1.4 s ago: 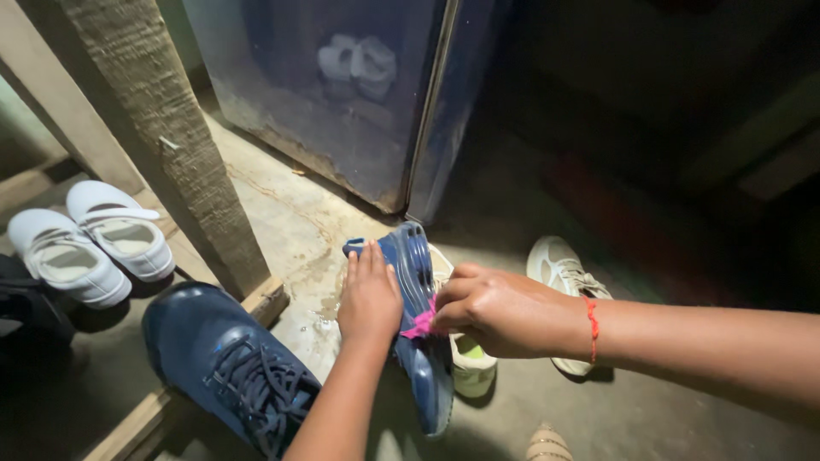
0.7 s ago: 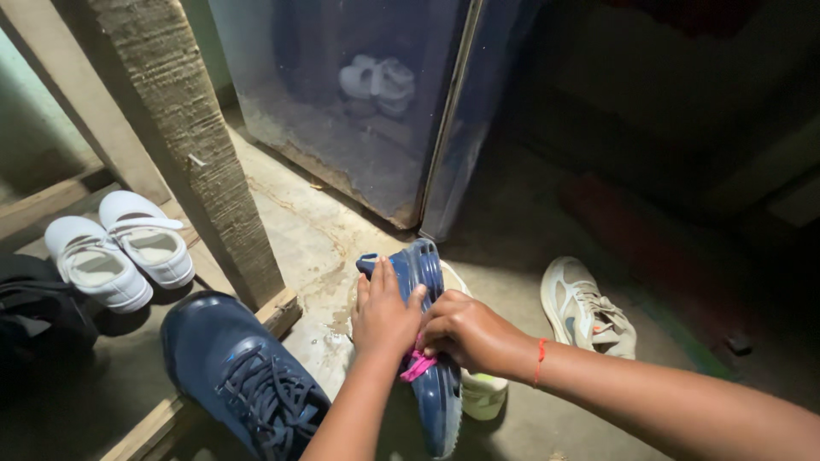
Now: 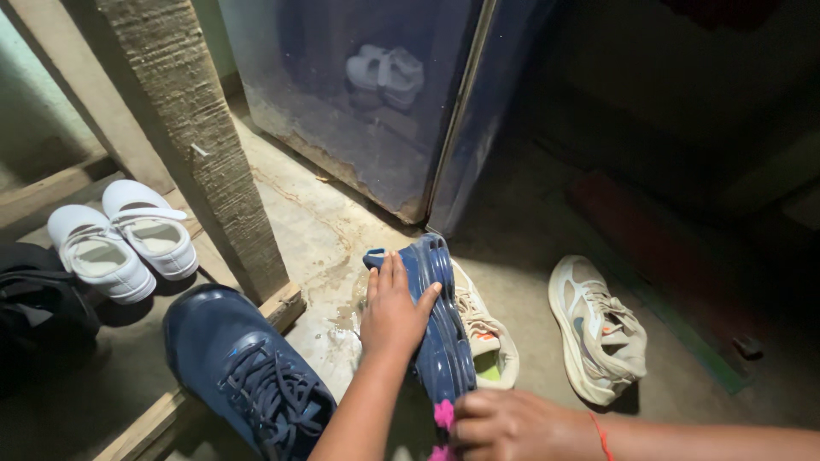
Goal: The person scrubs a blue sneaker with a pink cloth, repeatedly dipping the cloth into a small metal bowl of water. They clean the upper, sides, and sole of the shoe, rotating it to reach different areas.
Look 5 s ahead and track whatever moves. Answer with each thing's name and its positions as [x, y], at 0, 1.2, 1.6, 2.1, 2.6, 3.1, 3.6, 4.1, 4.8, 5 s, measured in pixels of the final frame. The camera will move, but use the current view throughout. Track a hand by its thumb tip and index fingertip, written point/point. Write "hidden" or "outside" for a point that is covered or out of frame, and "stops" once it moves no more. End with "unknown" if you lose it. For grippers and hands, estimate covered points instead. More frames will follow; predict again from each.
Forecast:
navy blue sneaker: [433, 338] [433, 339] [433, 340] [434, 338] [437, 339] [446, 334] stops
pink cloth: [443, 425] [446, 374] [446, 339] [423, 279] [439, 318] [434, 261] [417, 242] [439, 272] [420, 236] [424, 245]
left hand: [438, 287]/[392, 251] [438, 287]/[394, 253] [414, 278]/[398, 256] [414, 279]/[405, 256] [414, 279]/[399, 256] [447, 298]/[411, 254] [445, 300]/[410, 257] [447, 301]/[409, 258] [447, 297]/[407, 255] [441, 307]/[405, 256]
right hand: [485, 454]/[456, 452] [474, 405]/[447, 393] [450, 354]/[441, 346] [435, 303]/[425, 297] [438, 306]/[436, 298] [445, 259]/[432, 253] [439, 262]/[428, 260] [441, 267]/[439, 265] [438, 257]/[413, 237] [436, 279]/[413, 246]

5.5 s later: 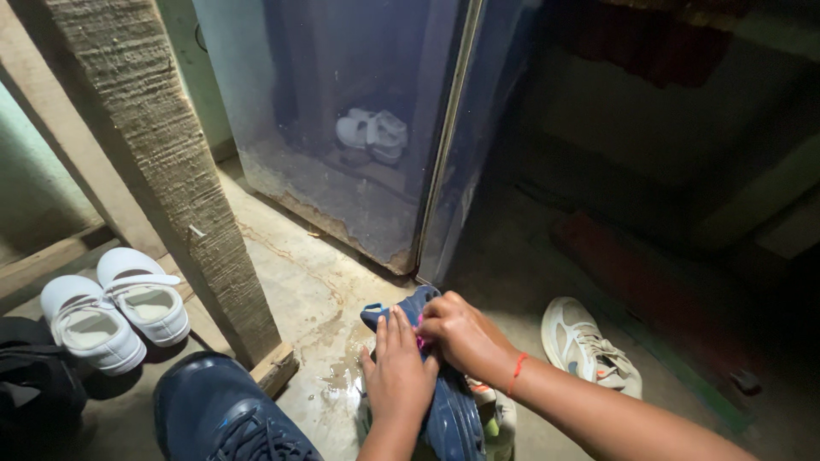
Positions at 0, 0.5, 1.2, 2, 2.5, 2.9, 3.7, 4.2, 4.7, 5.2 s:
pink cloth: [422, 333] [411, 305] [456, 274] [432, 293] [426, 294] [421, 294] [422, 302] [421, 299] [420, 300] [425, 311]
left hand: [434, 360]/[394, 310] [439, 349]/[394, 306] [441, 345]/[413, 306] [444, 345]/[416, 307] stops
right hand: [431, 340]/[419, 332] [434, 310]/[414, 302] [465, 277]/[456, 266] [444, 294]/[436, 288] [437, 299]/[428, 293] [433, 299]/[424, 296] [434, 310]/[427, 304] [431, 303]/[426, 296] [431, 304]/[424, 296] [433, 317]/[427, 308]

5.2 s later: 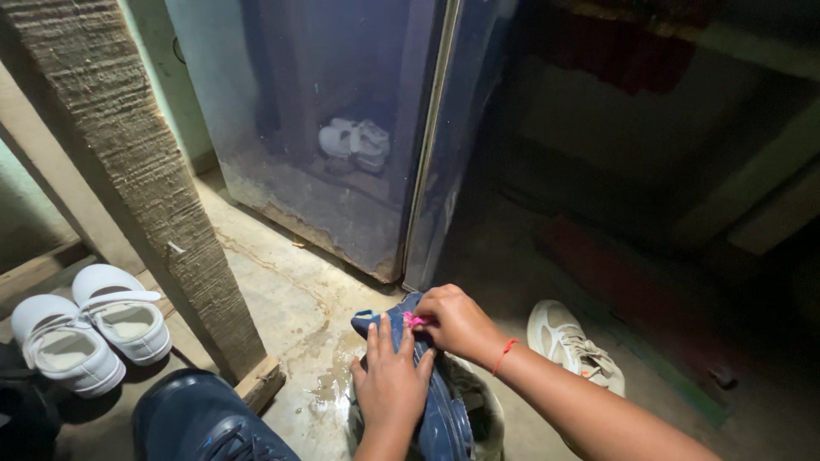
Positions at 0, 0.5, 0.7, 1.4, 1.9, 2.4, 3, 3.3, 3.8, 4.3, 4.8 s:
pink cloth: [414, 320] [423, 323] [425, 335] [432, 360] [439, 379] [427, 354] [430, 370] [428, 360] [439, 384] [423, 352] [432, 379]
right hand: [422, 326]/[416, 317] [428, 335]/[426, 324] [432, 350]/[428, 342] [450, 377]/[443, 370] [449, 390]/[453, 380] [442, 363]/[432, 355] [446, 374]/[439, 365] [437, 363]/[437, 355] [452, 388]/[445, 381] [430, 352]/[434, 349] [445, 389]/[449, 388]

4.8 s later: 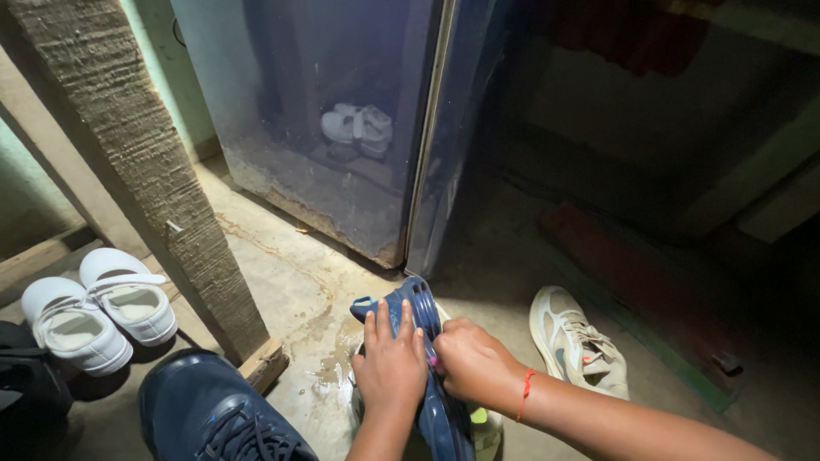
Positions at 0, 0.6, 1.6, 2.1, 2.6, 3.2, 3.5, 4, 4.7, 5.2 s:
pink cloth: [433, 361] [450, 319] [425, 296] [418, 296] [431, 319] [418, 300] [421, 309] [440, 358] [405, 314] [420, 363]
left hand: [419, 333]/[404, 302] [418, 334]/[404, 301] [419, 332]/[403, 295] [417, 334]/[409, 301] [419, 332]/[410, 298] [418, 333]/[409, 303] [419, 331]/[410, 302] [420, 331]/[410, 299] [407, 332]/[393, 274] [400, 334]/[386, 272]
right hand: [446, 371]/[450, 370] [448, 307]/[444, 318] [431, 295]/[427, 279] [429, 293]/[425, 289] [446, 327]/[440, 320] [429, 307]/[425, 301] [436, 318]/[425, 317] [455, 363]/[451, 358] [415, 321]/[408, 319] [438, 373]/[433, 368]

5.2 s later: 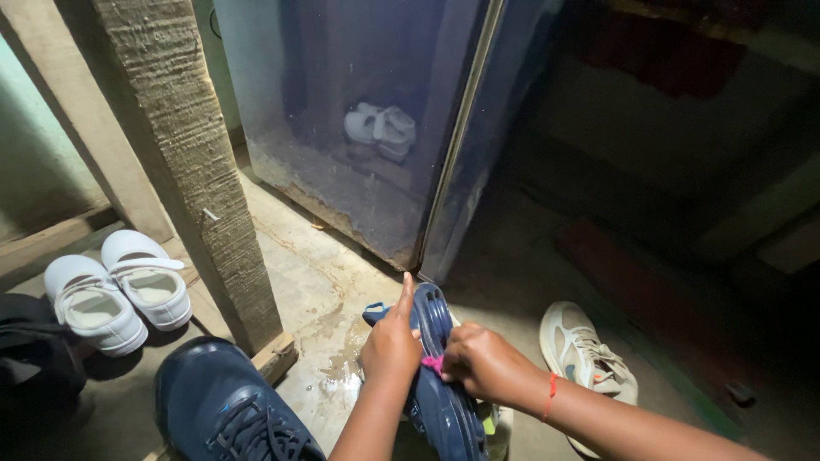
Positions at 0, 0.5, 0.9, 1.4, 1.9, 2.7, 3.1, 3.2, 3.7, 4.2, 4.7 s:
navy blue sneaker: [433, 382] [432, 378] [438, 375] [469, 359] [467, 305] [459, 315] [455, 285] [447, 287] [423, 277] [428, 276] [431, 282]
pink cloth: [434, 365] [458, 393] [490, 379] [514, 348] [513, 303] [511, 228] [508, 189] [474, 209] [449, 219] [460, 216] [467, 220]
left hand: [415, 334]/[405, 272] [413, 328]/[375, 323] [415, 320]/[415, 334] [464, 303]/[463, 297] [466, 269]/[458, 239] [381, 226]/[450, 240] [402, 246]/[421, 241] [395, 252]/[410, 244] [407, 261]/[413, 250] [439, 251]/[450, 239] [440, 267]/[449, 256]
right hand: [452, 376]/[447, 372] [468, 396]/[467, 386] [495, 377]/[495, 375] [518, 344]/[519, 346] [486, 248]/[477, 248] [515, 225]/[505, 220] [508, 198]/[512, 177] [470, 226]/[479, 196] [443, 232]/[447, 212] [470, 226]/[466, 210] [467, 231]/[470, 223]

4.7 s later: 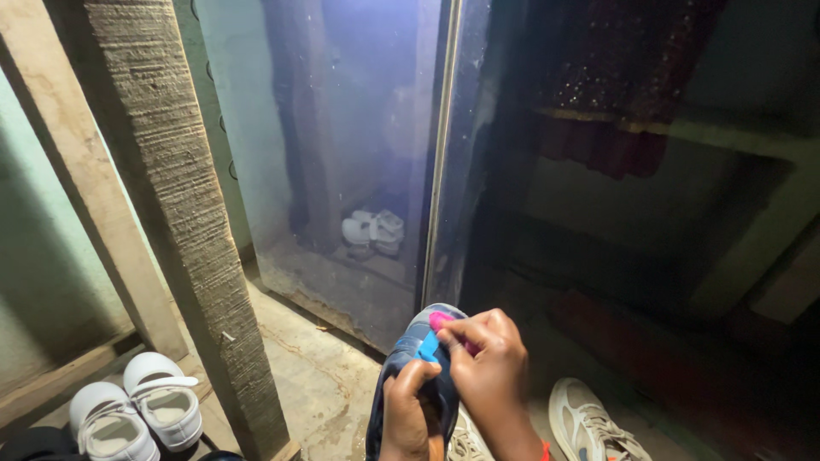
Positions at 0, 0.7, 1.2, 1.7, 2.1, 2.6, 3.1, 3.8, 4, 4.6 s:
navy blue sneaker: [423, 382] [418, 388] [403, 385] [391, 411] [394, 411] [401, 406] [403, 409] [396, 409] [408, 418] [416, 402]
pink cloth: [445, 324] [455, 321] [427, 336] [432, 338] [434, 337] [439, 339] [437, 340] [434, 350] [431, 341] [435, 336]
left hand: [429, 367]/[436, 355] [429, 349]/[436, 349] [407, 341]/[417, 346] [411, 368]/[414, 384] [410, 371]/[415, 382] [408, 370]/[410, 382] [408, 374]/[412, 384] [421, 359]/[428, 356] [428, 359]/[438, 352] [411, 383]/[412, 380]
right hand: [446, 333]/[447, 326] [452, 321]/[458, 310] [430, 342]/[434, 332] [425, 339]/[431, 326] [431, 344]/[436, 329] [441, 345]/[444, 330] [440, 344]/[444, 331] [442, 359]/[438, 339] [438, 347]/[438, 327] [445, 345]/[447, 328]

